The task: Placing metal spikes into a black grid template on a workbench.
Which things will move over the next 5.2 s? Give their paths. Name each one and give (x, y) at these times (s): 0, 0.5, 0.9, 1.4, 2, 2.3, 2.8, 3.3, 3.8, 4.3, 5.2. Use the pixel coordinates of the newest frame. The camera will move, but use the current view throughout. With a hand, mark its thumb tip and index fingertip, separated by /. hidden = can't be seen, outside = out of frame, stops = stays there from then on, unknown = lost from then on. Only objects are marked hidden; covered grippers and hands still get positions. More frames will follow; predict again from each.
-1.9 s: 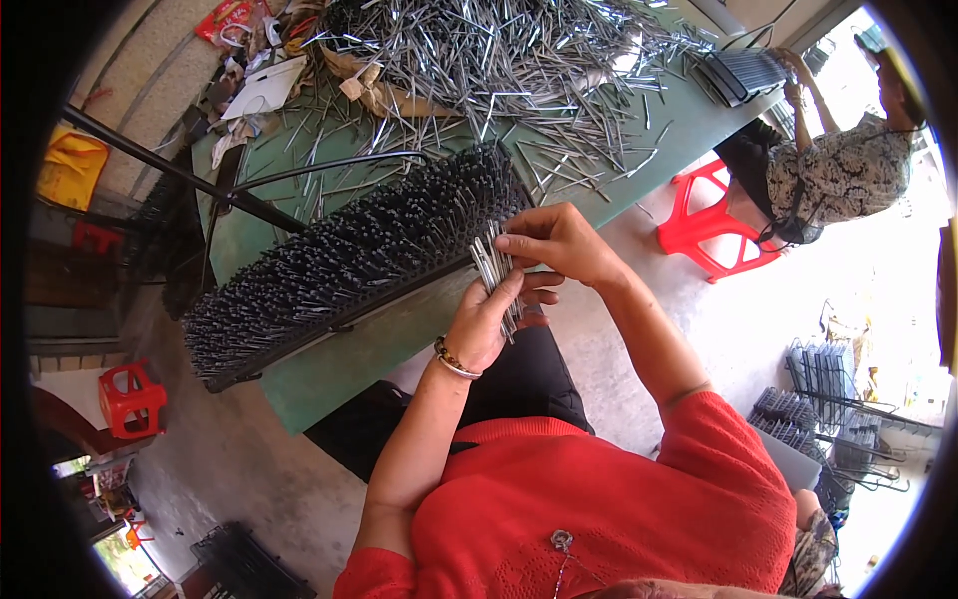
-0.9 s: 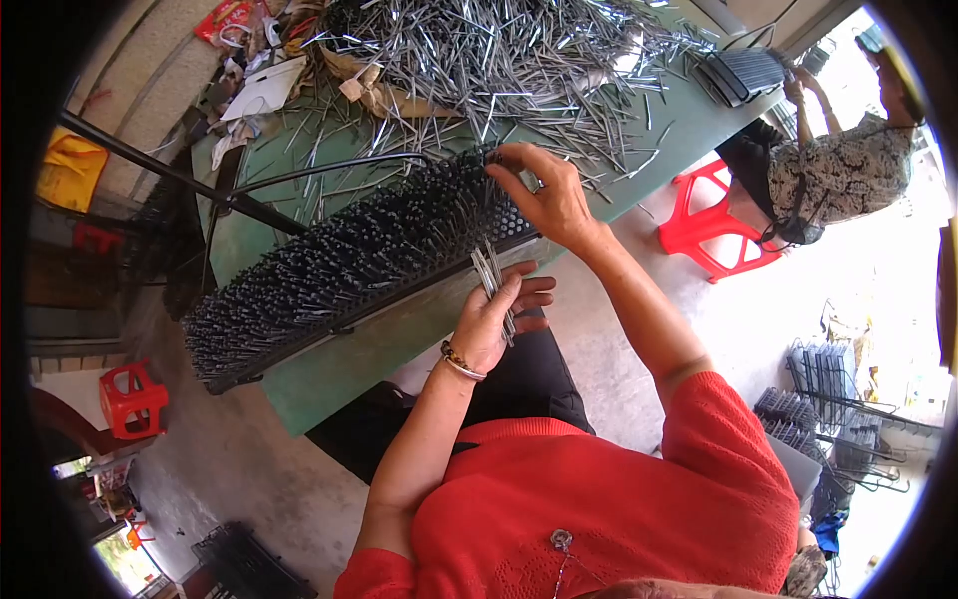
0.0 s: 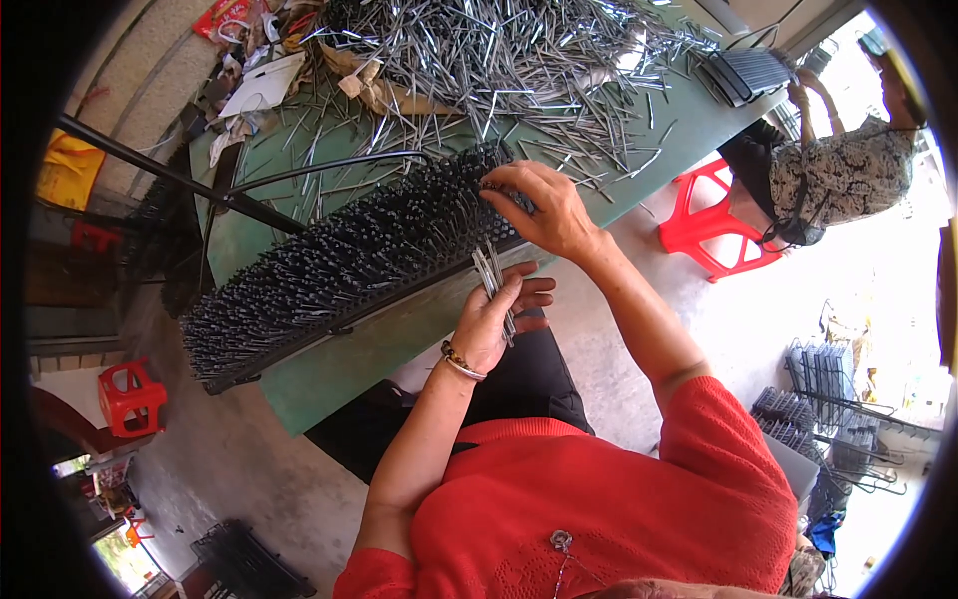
right hand: (491, 196)/(493, 177) (498, 180)/(493, 161) (494, 185)/(492, 169) (494, 192)/(488, 171) (503, 184)/(494, 162) (505, 197)/(497, 176) (509, 191)/(505, 196) (492, 178)/(495, 166) (498, 214)/(500, 197) (513, 176)/(508, 164) (491, 201)/(481, 179)

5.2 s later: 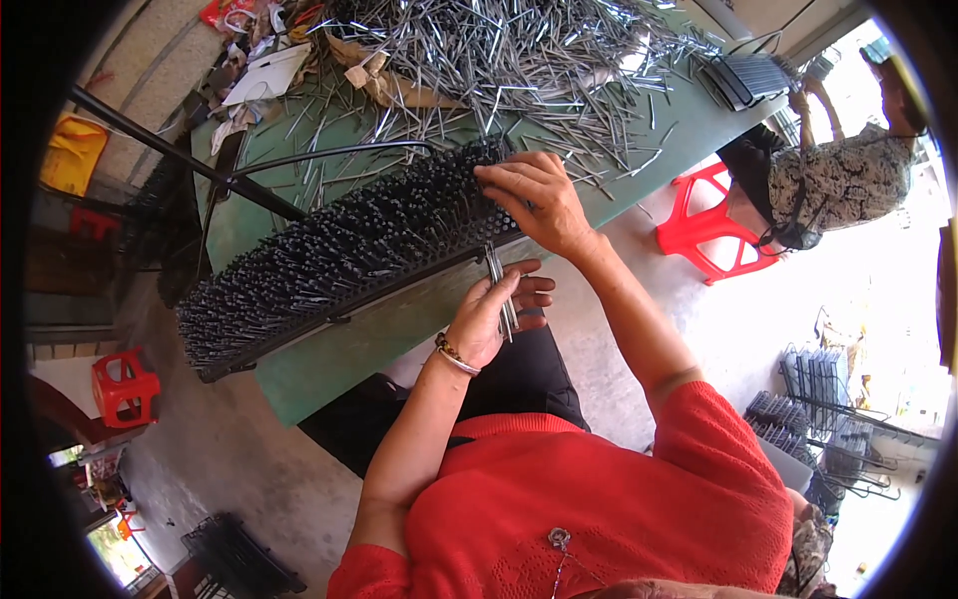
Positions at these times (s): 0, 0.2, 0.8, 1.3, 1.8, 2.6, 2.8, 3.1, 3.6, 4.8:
bunch of metal spikes: (500, 288) (502, 288) (500, 288) (505, 277) (509, 280) (525, 276) (534, 247) (552, 223) hidden hidden
left hand: (514, 270)/(537, 266) (515, 270)/(539, 267) (513, 270)/(539, 264) (518, 269)/(545, 266) (522, 272)/(546, 269) (531, 283)/(554, 276) (530, 273)/(546, 268) (526, 260)/(535, 247) (535, 287)/(539, 270) (537, 290)/(543, 275)
right hand: (493, 192)/(484, 170) (492, 194)/(479, 173) (491, 212)/(488, 193) (530, 202)/(524, 207) (512, 174)/(509, 160) (524, 255)/(521, 254) (539, 231)/(533, 229) (558, 203)/(552, 195) (532, 173)/(530, 157) (521, 176)/(514, 150)

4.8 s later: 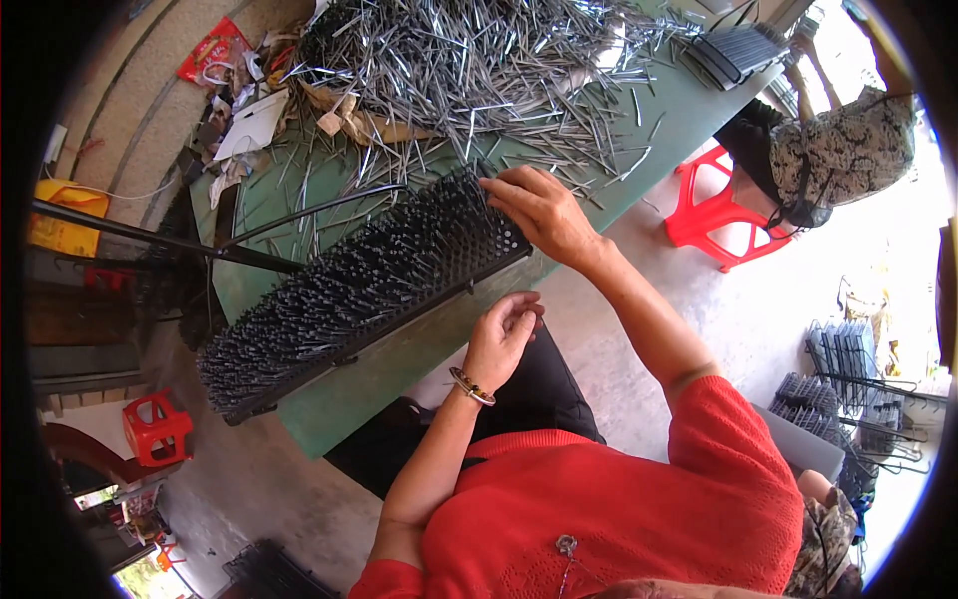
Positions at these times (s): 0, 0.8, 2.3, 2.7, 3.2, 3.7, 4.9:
left hand: (533, 314)/(538, 298) (485, 320)/(489, 306) (483, 326)/(490, 313) (488, 256)/(495, 240) (473, 115)/(412, 113) (451, 142)/(465, 90) (450, 21)/(460, 25)
right hand: (499, 205)/(487, 181) (521, 183)/(515, 165) (508, 202)/(497, 185) (550, 182)/(547, 168) (542, 183)/(545, 171) (479, 145)/(494, 114) (584, 162)/(576, 155)

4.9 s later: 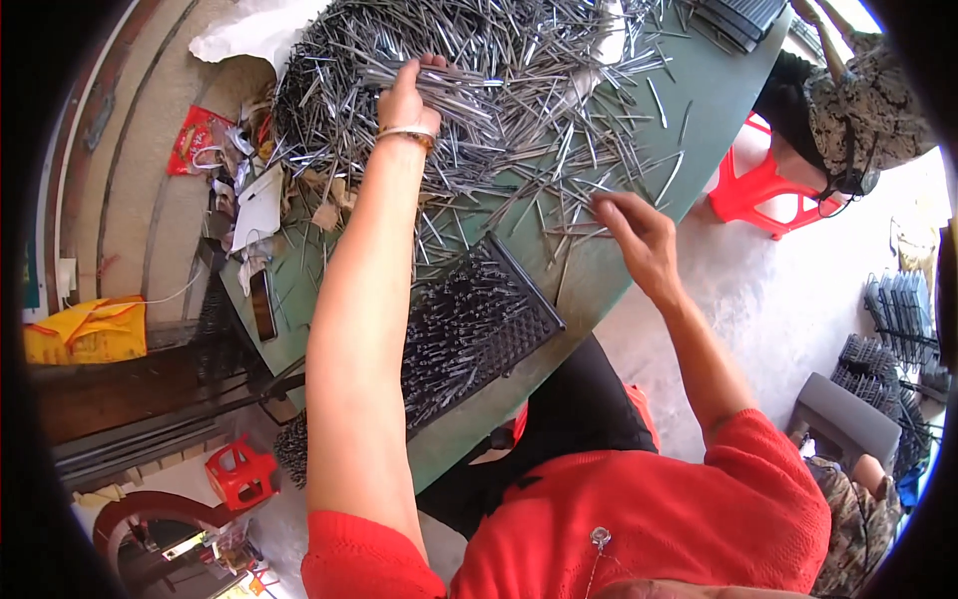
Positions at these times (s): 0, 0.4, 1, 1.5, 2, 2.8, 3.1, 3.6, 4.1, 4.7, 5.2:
large bunch of metal spikes: (442, 93) (445, 118) (385, 200) (518, 456) (501, 453) (507, 458) (508, 455) (513, 456) (513, 455) (505, 453) (504, 458)
left hand: (411, 58)/(424, 59) (444, 87)/(446, 92) (366, 153)/(386, 154) (537, 461)/(547, 435) (514, 449)/(522, 440) (512, 447)/(520, 437) (514, 446)/(521, 433) (517, 444)/(526, 427) (520, 444)/(528, 425) (509, 441)/(517, 424) (508, 449)/(518, 433)
right hand: (606, 204)/(597, 193) (521, 105)/(492, 98) (499, 130)/(487, 143) (504, 403)/(506, 397) (491, 355)/(493, 350) (480, 341)/(471, 325) (477, 344)/(467, 327) (473, 354)/(456, 336) (480, 331)/(462, 313) (480, 328)/(465, 317) (486, 327)/(473, 316)

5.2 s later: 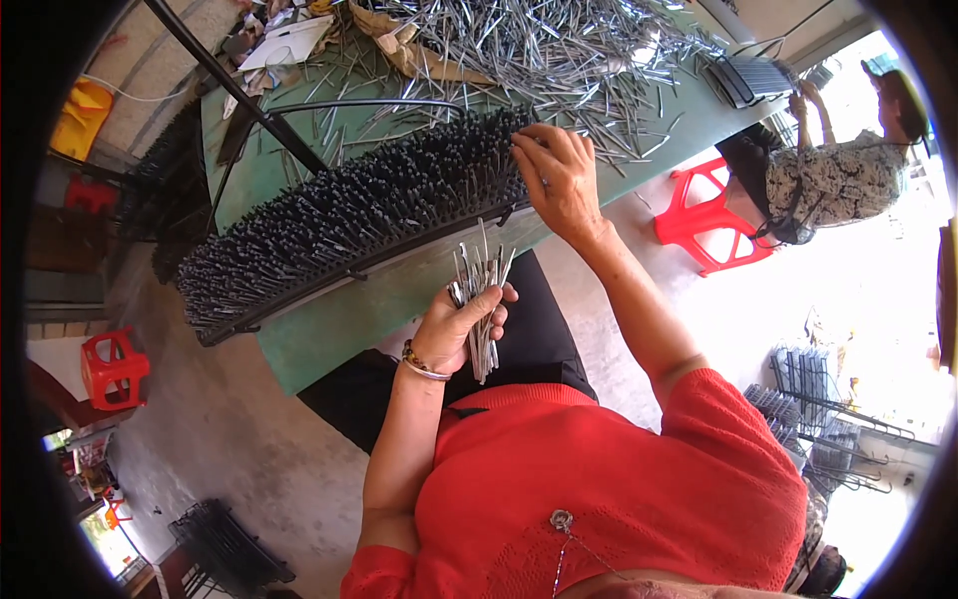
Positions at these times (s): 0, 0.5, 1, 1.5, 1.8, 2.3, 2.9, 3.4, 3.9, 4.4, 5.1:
large bunch of metal spikes: (481, 307) (387, 281) (382, 292) (388, 288) (440, 298) (445, 286) (432, 282) (454, 301) (457, 298) (474, 301) (479, 301)
left hand: (495, 289)/(503, 282) (408, 273)/(388, 250) (398, 282)/(375, 264) (414, 285)/(412, 279) (444, 280)/(452, 278) (466, 270)/(469, 260) (456, 271)/(461, 259) (476, 290)/(483, 284) (477, 280)/(483, 277) (497, 294)/(500, 281) (503, 294)/(504, 278)
right hand: (520, 155)/(517, 139) (524, 163)/(518, 147) (415, 287)/(406, 246) (408, 279)/(408, 262) (469, 250)/(460, 240) (474, 242)/(441, 277) (472, 264)/(457, 287) (473, 271)/(475, 273) (513, 211)/(502, 208) (508, 164)/(507, 145) (494, 190)/(479, 166)

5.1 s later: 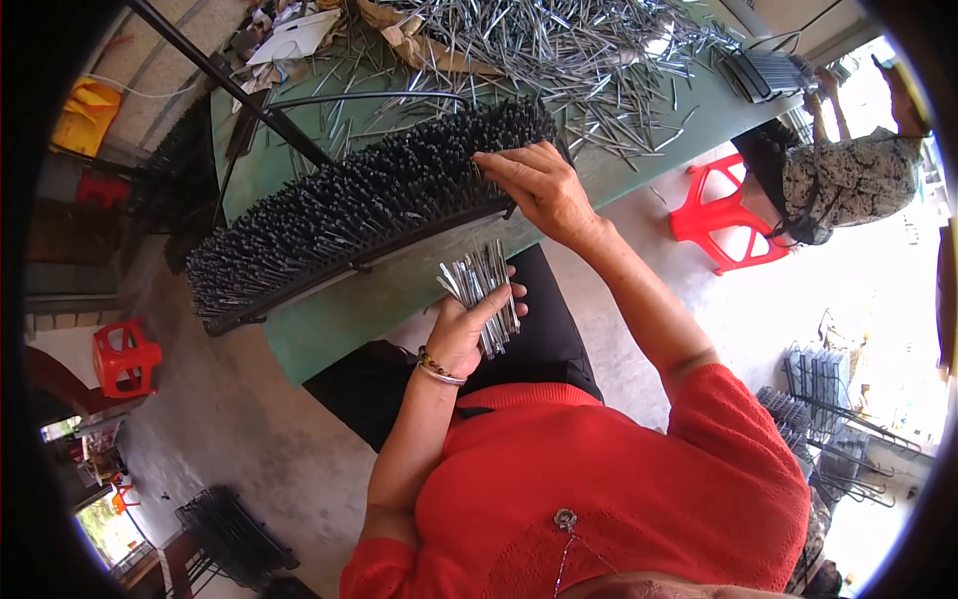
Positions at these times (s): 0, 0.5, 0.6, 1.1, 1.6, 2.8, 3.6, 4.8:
large bunch of metal spikes: (482, 295) (478, 293) (476, 292) (476, 290) (479, 290) (485, 293) (493, 276) (508, 280)
left hand: (505, 289)/(508, 273) (502, 286)/(506, 270) (500, 284)/(504, 268) (500, 285)/(503, 267) (507, 281)/(511, 267) (512, 286)/(514, 272) (521, 271)/(528, 260) (532, 271)/(538, 259)
right hand: (496, 182)/(481, 158) (498, 185)/(482, 163) (498, 184)/(483, 162) (494, 182)/(485, 164) (513, 220)/(508, 215) (508, 171)/(506, 156) (517, 232)/(515, 231) (541, 137)/(532, 122)

